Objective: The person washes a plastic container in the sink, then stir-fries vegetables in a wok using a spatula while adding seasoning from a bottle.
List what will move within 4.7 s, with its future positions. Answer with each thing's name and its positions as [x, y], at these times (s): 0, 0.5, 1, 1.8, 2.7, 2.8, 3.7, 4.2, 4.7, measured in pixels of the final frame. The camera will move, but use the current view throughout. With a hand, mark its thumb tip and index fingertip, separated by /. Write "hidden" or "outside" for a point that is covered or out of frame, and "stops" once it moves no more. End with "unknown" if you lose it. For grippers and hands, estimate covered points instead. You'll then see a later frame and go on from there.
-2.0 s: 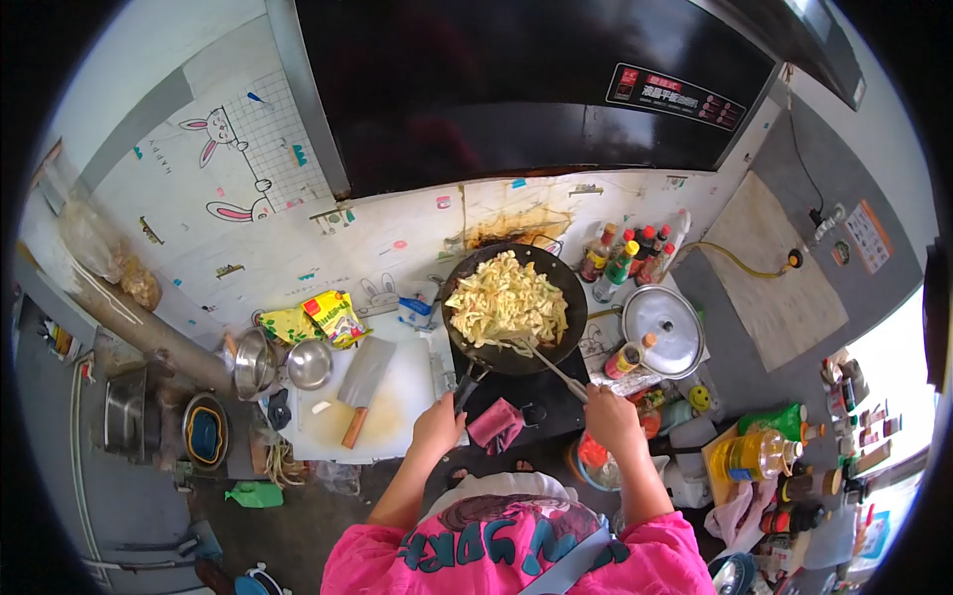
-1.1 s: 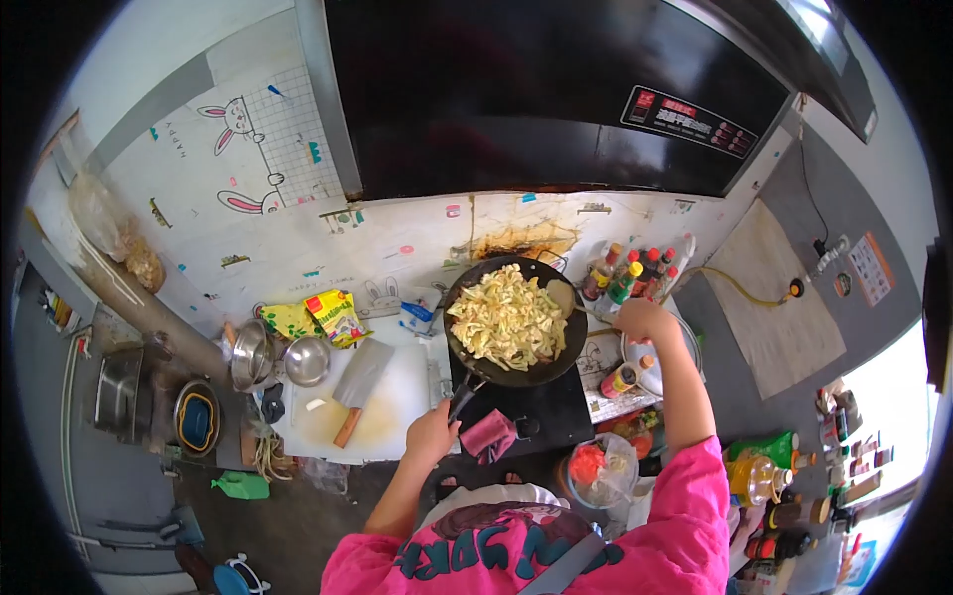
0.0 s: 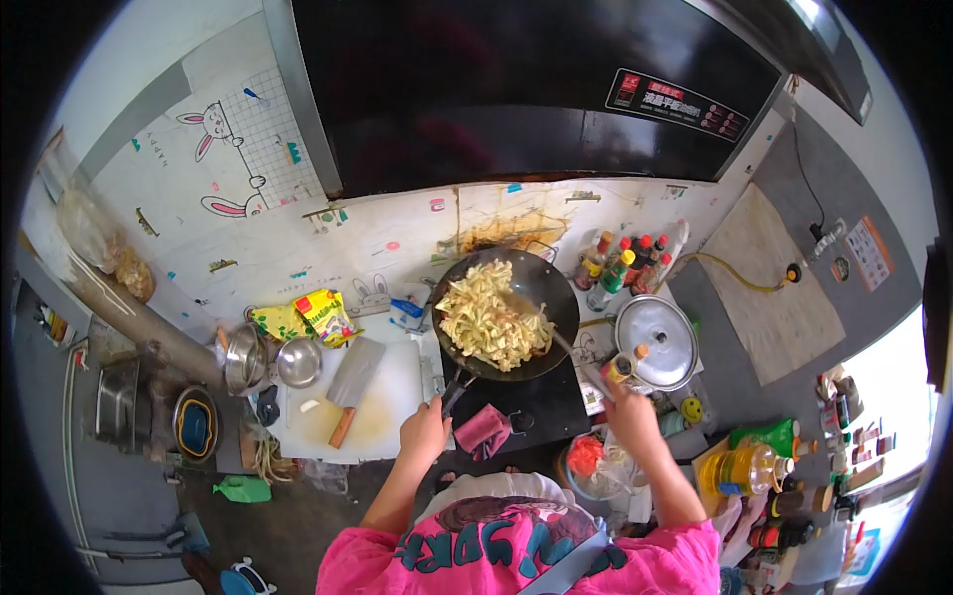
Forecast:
long metal spatula: [558, 339] [558, 274] [542, 286] [521, 365] [567, 361] [564, 351] [517, 353] [565, 374] [566, 359]
right hand: [603, 401]/[609, 380] [610, 288]/[615, 287] [589, 297]/[601, 286] [568, 437]/[575, 409] [619, 426]/[618, 400] [623, 419]/[619, 392] [583, 397]/[571, 368] [632, 437]/[628, 408] [616, 424]/[615, 400]

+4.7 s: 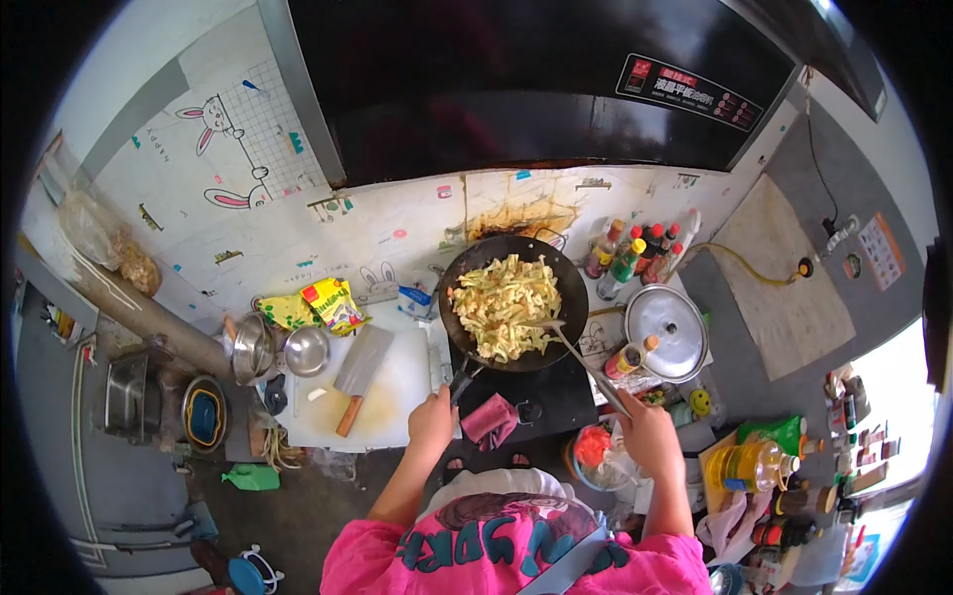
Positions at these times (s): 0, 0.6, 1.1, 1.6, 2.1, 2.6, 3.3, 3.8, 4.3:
long metal spatula: [573, 351] [554, 364] [472, 319] [539, 319] [565, 364] [540, 361] [525, 354] [530, 368] [549, 324]
right hand: [623, 419]/[623, 394] [613, 412]/[609, 387] [519, 344]/[509, 328] [588, 369]/[586, 346] [622, 442]/[621, 411] [591, 426]/[593, 390] [589, 412]/[578, 380] [585, 422]/[586, 392] [584, 390]/[588, 367]

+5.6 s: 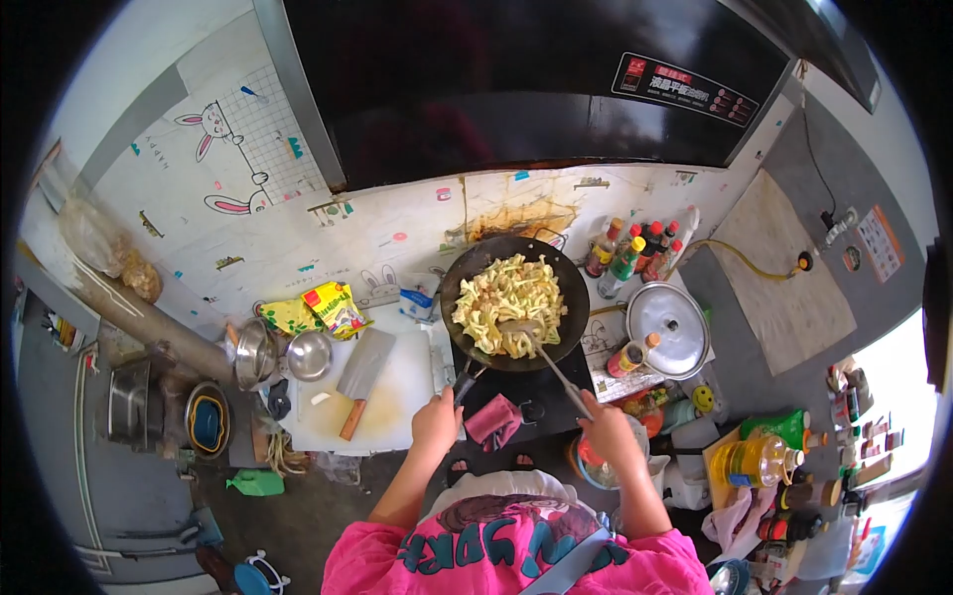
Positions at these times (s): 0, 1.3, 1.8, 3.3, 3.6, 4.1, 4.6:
long metal spatula: [548, 360] [546, 297] [563, 351] [560, 346] [562, 340] [575, 340] [568, 327]
right hand: [583, 423]/[587, 393] [563, 345]/[569, 325] [601, 396]/[599, 368] [593, 398]/[594, 371] [599, 386]/[598, 359] [608, 397]/[609, 372] [597, 384]/[600, 358]

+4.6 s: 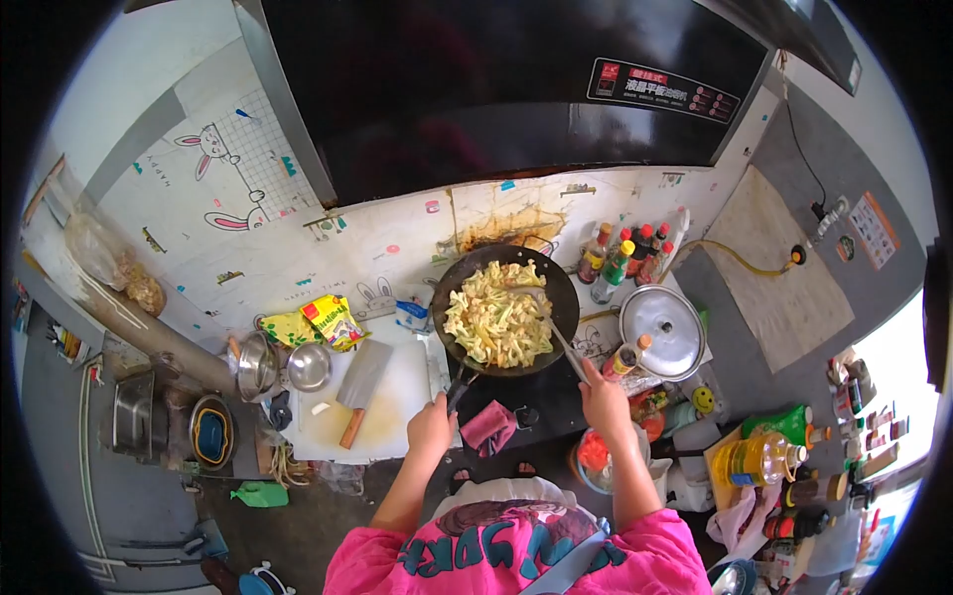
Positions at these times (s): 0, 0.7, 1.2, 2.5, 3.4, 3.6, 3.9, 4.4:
long metal spatula: [554, 330] [548, 349] [547, 320] [559, 346] [541, 337] [551, 340] [547, 331] [544, 330]
right hand: [585, 386]/[588, 360] [589, 402]/[588, 375] [581, 380]/[583, 354] [594, 402]/[596, 376] [571, 388]/[572, 364] [598, 400]/[597, 369] [581, 385]/[579, 356] [581, 386]/[579, 357]

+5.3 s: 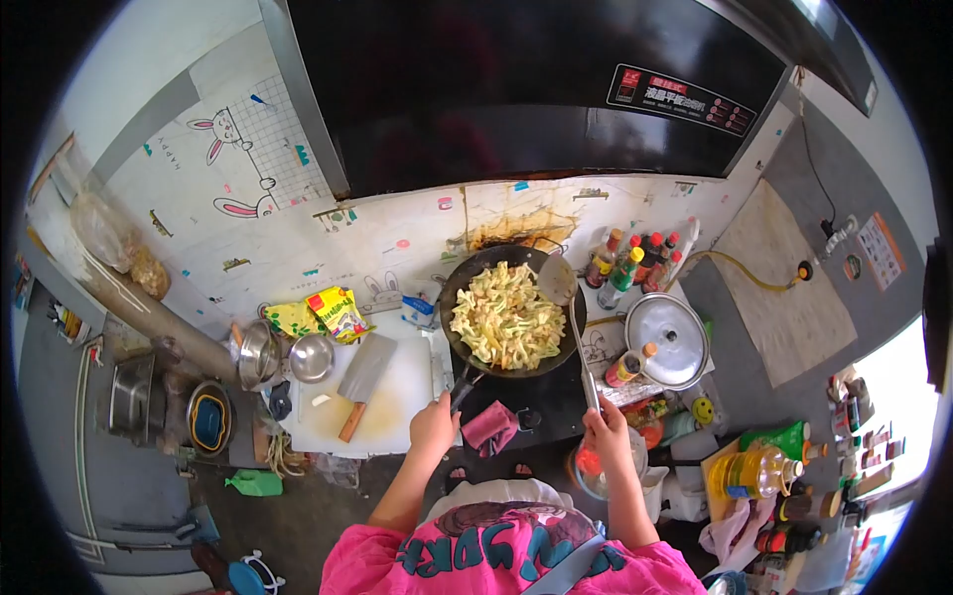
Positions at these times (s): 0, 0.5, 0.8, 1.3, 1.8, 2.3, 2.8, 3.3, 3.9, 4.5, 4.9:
long metal spatula: [575, 330] [559, 356] [533, 376] [515, 353] [540, 353] [530, 364] [555, 353] [544, 359] [562, 369] [528, 349] [470, 326]
right hand: [588, 409]/[589, 395] [594, 433]/[600, 407] [582, 440]/[584, 410] [584, 422]/[573, 387] [607, 411]/[590, 380] [587, 425]/[580, 391] [620, 416]/[613, 382] [597, 421]/[590, 391] [618, 419]/[617, 396] [600, 393]/[592, 370] [519, 343]/[502, 332]

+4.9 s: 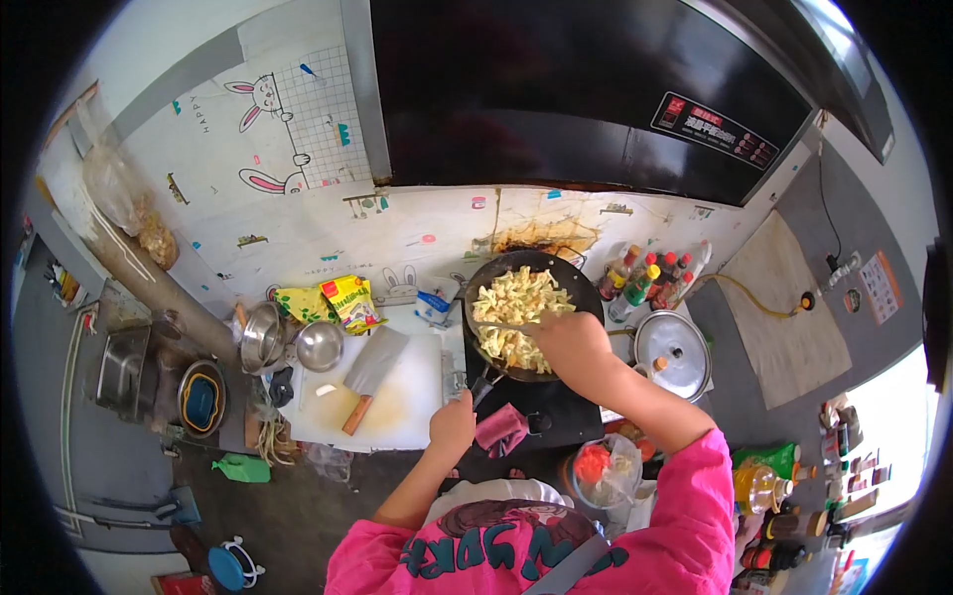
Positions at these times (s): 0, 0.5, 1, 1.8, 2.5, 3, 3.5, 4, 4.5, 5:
long metal spatula: [509, 326] [551, 312] [594, 362] [555, 323] [606, 389] [552, 374] [539, 325] [574, 371] [545, 360] [589, 388]
right hand: [556, 346]/[541, 334] [595, 340]/[591, 329] [641, 419]/[640, 391] [607, 354]/[599, 337] [662, 452]/[661, 421] [589, 437]/[594, 411] [575, 382]/[577, 355] [615, 431]/[616, 400] [596, 413]/[589, 384] [639, 448]/[637, 419]

